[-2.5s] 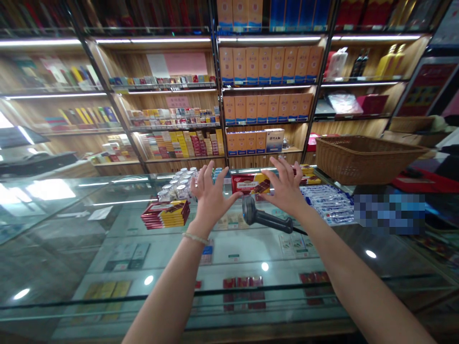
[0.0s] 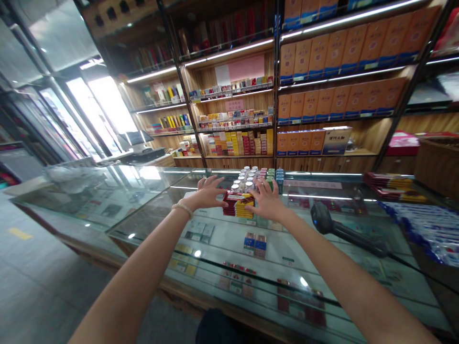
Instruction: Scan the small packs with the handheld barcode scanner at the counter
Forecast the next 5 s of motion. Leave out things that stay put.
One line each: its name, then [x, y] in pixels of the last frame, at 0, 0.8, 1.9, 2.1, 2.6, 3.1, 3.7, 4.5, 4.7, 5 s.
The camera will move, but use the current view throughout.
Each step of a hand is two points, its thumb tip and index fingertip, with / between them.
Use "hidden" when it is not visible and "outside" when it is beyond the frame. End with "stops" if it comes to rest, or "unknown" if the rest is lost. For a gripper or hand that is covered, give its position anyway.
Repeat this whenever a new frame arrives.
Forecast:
red and yellow flat pack: [399, 193] [399, 193] [399, 193] [399, 193] [399, 193] [399, 193] [399, 193] [390, 182] stops
left hand: [227, 206]/[228, 195] [225, 205]/[224, 201] [283, 198]/[281, 175] [303, 202]/[299, 179] [330, 197]/[327, 177] [373, 190]/[365, 172] [389, 179]/[376, 163] [385, 185]/[367, 180] [387, 187]/[370, 183] [387, 186]/[372, 184]
right hand: [244, 206]/[249, 192] [247, 208]/[253, 199] [306, 204]/[310, 180] [324, 209]/[329, 186] [368, 203]/[372, 182] [416, 197]/[422, 178] [414, 185]/[420, 168] [406, 184]/[416, 179] [405, 185]/[414, 181] [403, 185]/[410, 183]

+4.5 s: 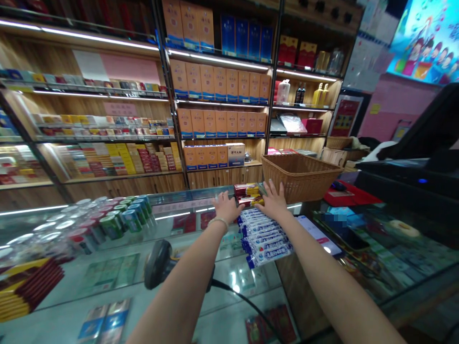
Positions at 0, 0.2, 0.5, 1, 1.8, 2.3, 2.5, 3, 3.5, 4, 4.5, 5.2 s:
red and yellow flat pack: [249, 201] [249, 201] [249, 200] [248, 202] [229, 184] [190, 191] [176, 201] [168, 217] [166, 217] [154, 228] [155, 230] [168, 251]
left hand: [243, 205]/[235, 201] [245, 206]/[238, 203] [245, 206]/[239, 204] [243, 205]/[236, 209] [218, 198]/[212, 194] [171, 209]/[165, 202] [152, 218]/[147, 213] [145, 237]/[140, 228] [146, 240]/[138, 225] [150, 246]/[141, 215] [151, 244]/[141, 215] [169, 261]/[165, 227]
right hand: [255, 202]/[262, 195] [254, 202]/[262, 196] [254, 203]/[260, 199] [256, 203]/[260, 201] [244, 191]/[247, 189] [210, 200]/[215, 200] [196, 207]/[202, 207] [188, 223]/[194, 224] [183, 222]/[188, 226] [163, 237]/[172, 240] [177, 231]/[179, 209] [176, 253]/[172, 224]

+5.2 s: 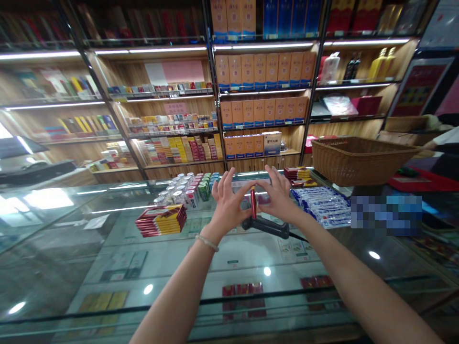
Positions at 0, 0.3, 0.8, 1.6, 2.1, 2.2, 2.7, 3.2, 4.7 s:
red and yellow flat pack: [253, 202] [250, 193] [251, 193] [235, 183] [235, 183] [234, 183] [229, 184] stops
black handheld barcode scanner: [264, 225] [264, 225] [264, 225] [264, 225] [253, 217] [253, 217] [267, 194] [258, 206] [256, 210]
left hand: [256, 207]/[252, 184] [254, 207]/[242, 179] [249, 206]/[242, 180] [234, 192]/[225, 175] [232, 193]/[225, 177] [232, 193]/[224, 177] [228, 195]/[220, 178] stops
right hand: [256, 205]/[253, 184] [258, 202]/[259, 182] [262, 200]/[261, 182] [242, 230]/[254, 191] [246, 232]/[257, 211] [247, 230]/[258, 215] [263, 205]/[266, 196] [254, 218]/[254, 204] [257, 220]/[258, 207]

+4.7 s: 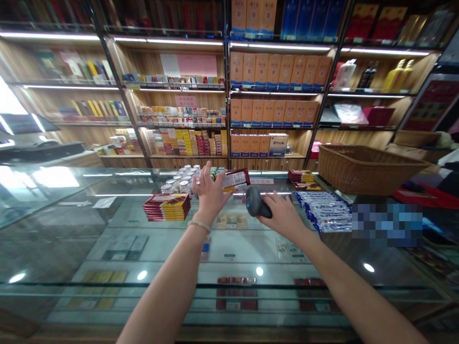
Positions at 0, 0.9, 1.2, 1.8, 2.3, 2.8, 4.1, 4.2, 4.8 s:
red and yellow flat pack: [235, 179] [239, 177] [248, 184] [250, 189] [260, 188] [256, 190] [256, 185] [256, 186] [237, 189]
black handheld barcode scanner: [260, 205] [259, 224] stops
left hand: [232, 190]/[226, 172] [236, 189]/[228, 171] [243, 196]/[238, 175] [246, 200]/[245, 178] [253, 191]/[246, 185] [252, 191]/[248, 196] [243, 195]/[240, 174] [242, 196]/[240, 175] [220, 202]/[220, 179]
right hand: [259, 216]/[260, 203] [257, 195]/[260, 179] [257, 198]/[257, 170] [252, 204]/[253, 178] [256, 196]/[262, 178] [252, 199]/[255, 182] [263, 192]/[269, 177] [263, 192]/[268, 178] [246, 199]/[252, 181]

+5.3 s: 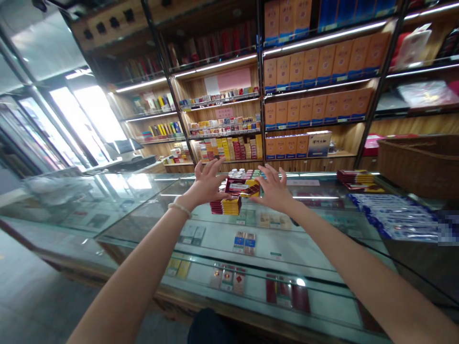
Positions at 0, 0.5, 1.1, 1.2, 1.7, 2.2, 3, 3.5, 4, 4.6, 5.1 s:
red and yellow flat pack: [242, 187] [225, 191] [226, 196] [227, 197] [224, 190] stops
left hand: [229, 196]/[229, 179] [213, 201]/[215, 187] [216, 204]/[216, 194] [216, 203]/[216, 193] [216, 202]/[215, 189] [213, 202]/[213, 191] [244, 192]/[243, 177] [277, 189]/[274, 176] [312, 182]/[307, 167] [343, 179]/[335, 166] [355, 175]/[347, 164]
right hand: [250, 196]/[255, 180] [230, 200]/[237, 188] [228, 203]/[235, 192] [229, 203]/[235, 192] [234, 204]/[239, 190] [235, 206]/[241, 193] [260, 198]/[261, 178] [298, 192]/[299, 173] [334, 184]/[334, 168] [368, 180]/[372, 165] [369, 176]/[373, 165]

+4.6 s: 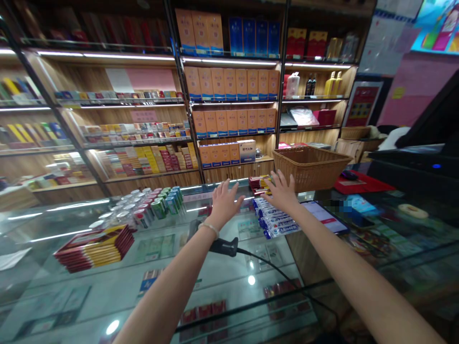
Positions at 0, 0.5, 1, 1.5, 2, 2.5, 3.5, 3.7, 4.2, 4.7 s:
red and yellow flat pack: [264, 195] [264, 195] [264, 195] [262, 190] [262, 190] [259, 192] [223, 174] [211, 180] [199, 197] [199, 201]
left hand: [243, 196]/[237, 184] [255, 189]/[250, 180] [258, 191]/[252, 185] [259, 193]/[252, 192] [259, 193]/[253, 193] [254, 194]/[247, 197] [213, 185]/[207, 177] [199, 192]/[193, 183] [186, 210]/[181, 201] [186, 214]/[181, 203]
right hand: [262, 194]/[265, 180] [266, 188]/[269, 178] [267, 187]/[272, 182] [266, 189]/[274, 186] [264, 191]/[272, 190] [266, 191]/[269, 192] [238, 180]/[240, 180] [228, 186]/[230, 185] [216, 201]/[217, 203] [215, 205]/[216, 207]

